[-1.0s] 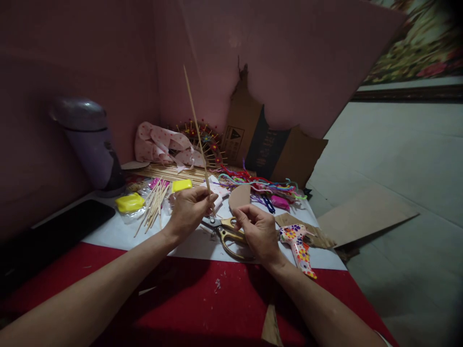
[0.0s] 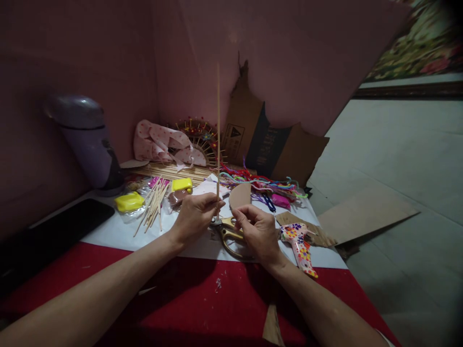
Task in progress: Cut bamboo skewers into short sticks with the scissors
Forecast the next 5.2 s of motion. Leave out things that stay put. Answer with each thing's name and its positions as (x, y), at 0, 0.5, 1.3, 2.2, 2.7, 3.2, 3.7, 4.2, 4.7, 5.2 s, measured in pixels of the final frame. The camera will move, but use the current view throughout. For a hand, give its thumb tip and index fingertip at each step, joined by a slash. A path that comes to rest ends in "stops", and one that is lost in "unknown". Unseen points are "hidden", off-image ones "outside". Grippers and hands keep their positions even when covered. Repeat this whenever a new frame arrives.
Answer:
long bamboo skewer: (218, 142) (220, 148) (224, 150) (222, 151) (221, 154) (225, 158) (225, 159) (225, 159) (218, 163) (206, 167)
left hand: (225, 205)/(222, 213) (225, 206)/(221, 215) (224, 207)/(219, 218) (225, 207)/(221, 217) (226, 208)/(223, 218) (228, 211)/(223, 222) (228, 211)/(223, 221) (228, 211)/(225, 221) (230, 211)/(225, 222) (226, 201)/(223, 212)
right hand: (235, 211)/(233, 218) (233, 212)/(231, 220) (229, 217)/(227, 225) (224, 225)/(222, 230) (223, 229)/(222, 234) (223, 234)/(222, 241) (223, 235)/(223, 242) (223, 235)/(224, 242) (223, 234)/(221, 241) (227, 218)/(225, 232)

